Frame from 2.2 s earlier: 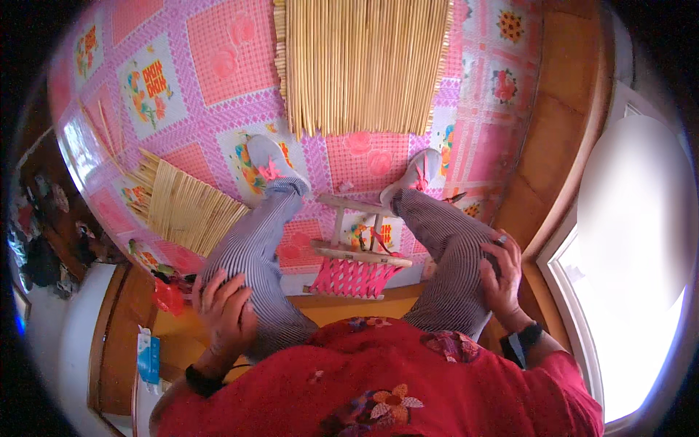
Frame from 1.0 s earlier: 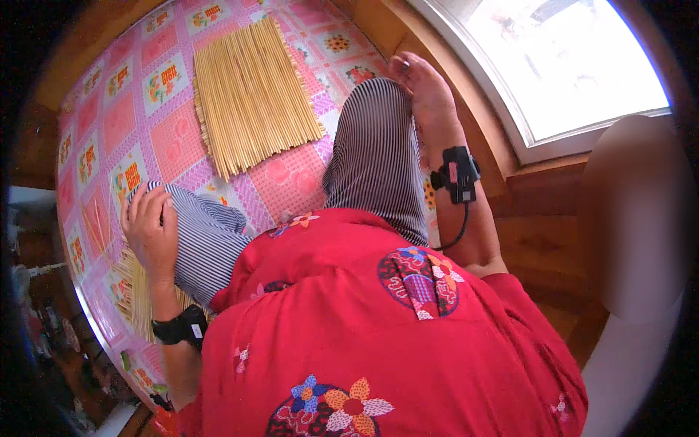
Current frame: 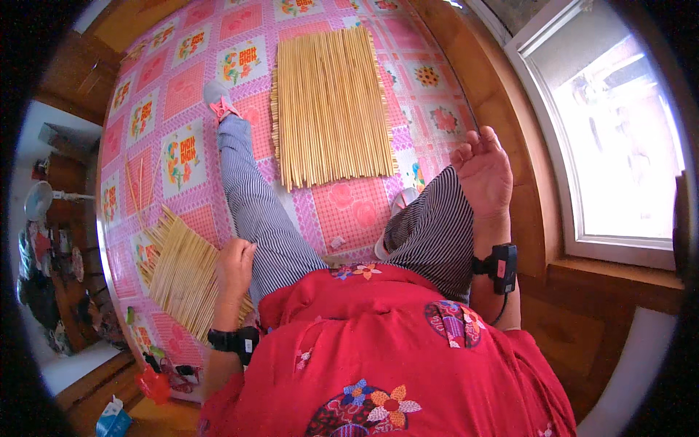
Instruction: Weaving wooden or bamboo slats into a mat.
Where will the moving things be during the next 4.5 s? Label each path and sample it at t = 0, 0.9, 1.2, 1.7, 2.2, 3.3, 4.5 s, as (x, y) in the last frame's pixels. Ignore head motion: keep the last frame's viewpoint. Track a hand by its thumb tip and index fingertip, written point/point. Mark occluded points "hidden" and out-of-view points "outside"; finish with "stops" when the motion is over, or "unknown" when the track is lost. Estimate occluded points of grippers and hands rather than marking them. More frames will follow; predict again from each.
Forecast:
left hand: (253, 248)/(246, 249) (247, 272)/(248, 262) (248, 289)/(252, 281) (202, 256)/(199, 241) (245, 238)/(250, 230) (245, 239)/(247, 230) (155, 169)/(166, 149)
right hand: (499, 145)/(486, 129) (510, 158)/(499, 140) (505, 150)/(495, 137) (520, 165)/(512, 155) (461, 225)/(466, 210) (456, 245)/(455, 247) (459, 134)/(454, 134)

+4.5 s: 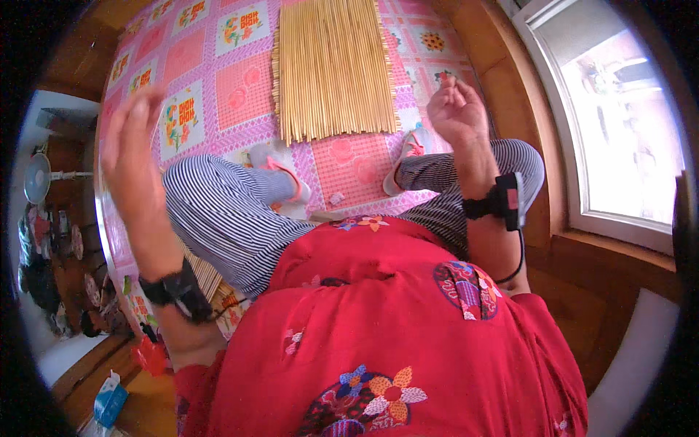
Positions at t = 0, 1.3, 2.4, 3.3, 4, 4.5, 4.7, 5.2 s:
left hand: (140, 104)/(154, 87) (280, 159)/(279, 157) (302, 167)/(303, 168) (354, 193)/(353, 195) (328, 87)/(331, 87) (281, 84)/(282, 88) (274, 82)/(275, 85) (233, 82)/(236, 85)
right hand: (458, 82)/(453, 81) (457, 80)/(448, 79) (454, 78)/(440, 76) (486, 102)/(477, 99) (549, 68)/(544, 65) (513, 221)/(509, 218) (479, 235)/(474, 232) (440, 226)/(437, 225)

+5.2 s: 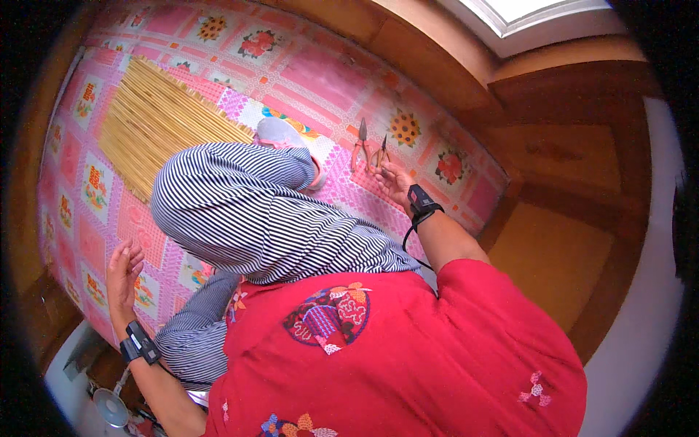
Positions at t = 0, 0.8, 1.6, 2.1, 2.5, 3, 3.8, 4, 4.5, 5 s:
thin binding thread: hidden hidden hidden hidden hidden hidden hidden (125, 363) (151, 244) (172, 209)
left hand: (125, 249)/(130, 242) (127, 301)/(130, 292) (203, 346)/(206, 337) (270, 330)/(269, 329) (252, 316)/(254, 315) (231, 321)/(233, 323) (183, 355)/(188, 355) (138, 368)/(141, 366) (149, 251)/(149, 250) (152, 220)/(155, 216)
right hand: (385, 163)/(383, 164) (376, 152)/(374, 151) (346, 69)/(324, 69) (265, 11)/(238, 13) (247, 26)/(215, 32) (244, 16)/(210, 30) (176, 99)/(172, 109) (147, 164)/(147, 163) (152, 249)/(144, 231) (172, 202)/(180, 200)

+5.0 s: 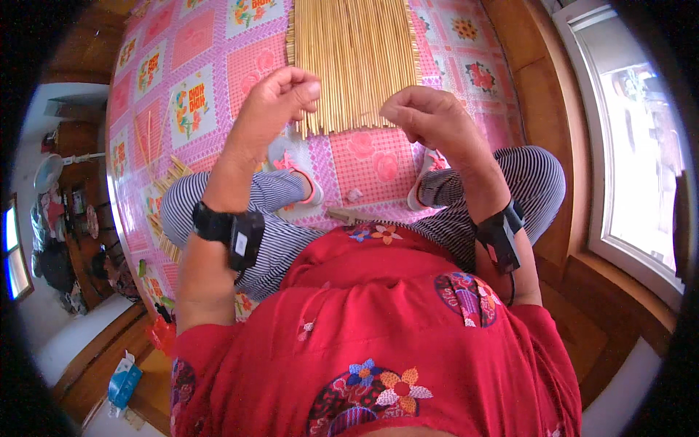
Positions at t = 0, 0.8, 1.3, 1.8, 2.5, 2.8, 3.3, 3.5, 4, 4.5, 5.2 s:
large woven reed mat: (353, 55) (353, 55) (353, 55) (353, 55) (353, 55) (336, 40) (326, 45) (335, 41) (335, 63) stops
thin binding thread: (369, 113) (372, 88) (375, 86) (403, 82) (388, 113) (381, 128) hidden hidden hidden hidden hidden
left hand: (329, 94)/(330, 93) (226, 98)/(233, 105) unknown
right hand: (388, 110)/(388, 116) (394, 91)/(392, 101) (398, 92)/(391, 95) (421, 82)/(414, 89) (428, 102)/(423, 102) (403, 85)/(403, 92) (378, 104)/(374, 111) (381, 110)/(380, 114) (359, 141)/(366, 123) (369, 124)/(372, 114) (367, 129)/(372, 122)

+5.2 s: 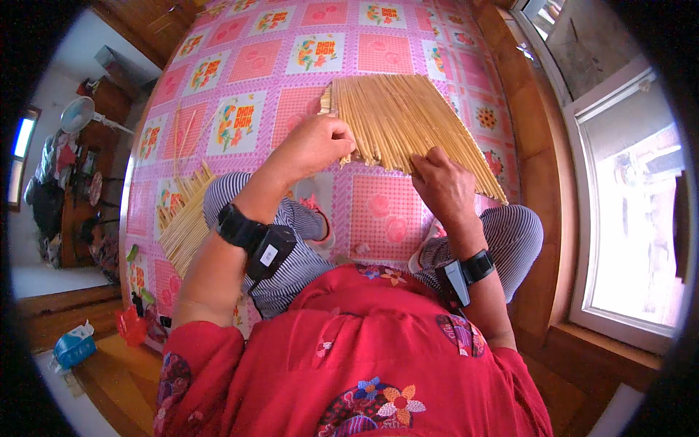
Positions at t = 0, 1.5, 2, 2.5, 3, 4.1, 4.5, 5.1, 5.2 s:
large woven reed mat: (402, 120) (416, 144) (406, 113) (415, 120) (393, 156) (408, 166) stops
thin binding thread: hidden hidden hidden hidden hidden (354, 217) (341, 231) (320, 233) (317, 232)
left hand: (353, 147)/(347, 148) (275, 118)/(314, 110) (270, 38)/(317, 32) (341, 84)/(350, 91) (331, 212)/(329, 209) (324, 247)/(323, 244) (339, 240)/(335, 228) (310, 234)/(311, 235) (305, 236)/(307, 236)
right hand: (416, 171)/(420, 167) (512, 170)/(536, 117) (490, 130)/(519, 81) (474, 166)/(501, 151) (421, 236)/(423, 230) (360, 209)/(350, 202) (347, 224)/(340, 214) (336, 237)/(336, 228) (338, 233)/(339, 225)

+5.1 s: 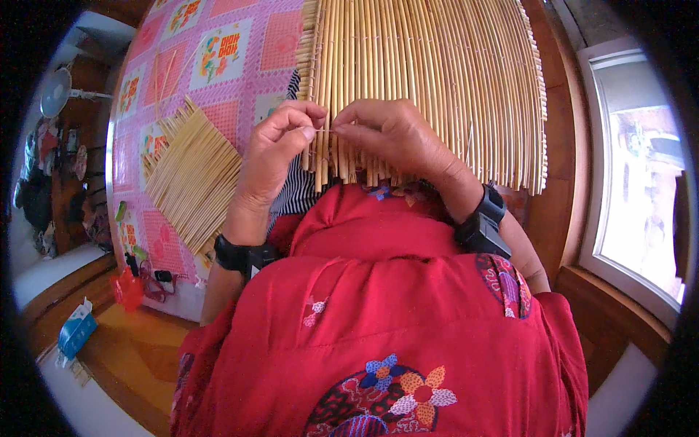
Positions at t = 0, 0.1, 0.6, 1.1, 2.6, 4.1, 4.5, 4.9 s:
thin binding thread: (323, 130) (320, 128) (332, 125) (326, 154) (387, 66) (365, 69) (363, 71) (361, 64)
left hand: (311, 132)/(313, 133) (304, 134)/(308, 134) (328, 163)/(321, 148) (318, 160)/(315, 154) (376, 64)/(381, 62) (328, 64)/(333, 64) (352, 68)/(359, 70) (342, 68)/(351, 72)
right hand: (345, 133)/(343, 125) (347, 126)/(347, 119) (349, 126)/(349, 118) (344, 158)/(339, 145) (394, 72)/(382, 74) (381, 69)/(375, 75) (368, 85)/(366, 84) (373, 86)/(375, 66)

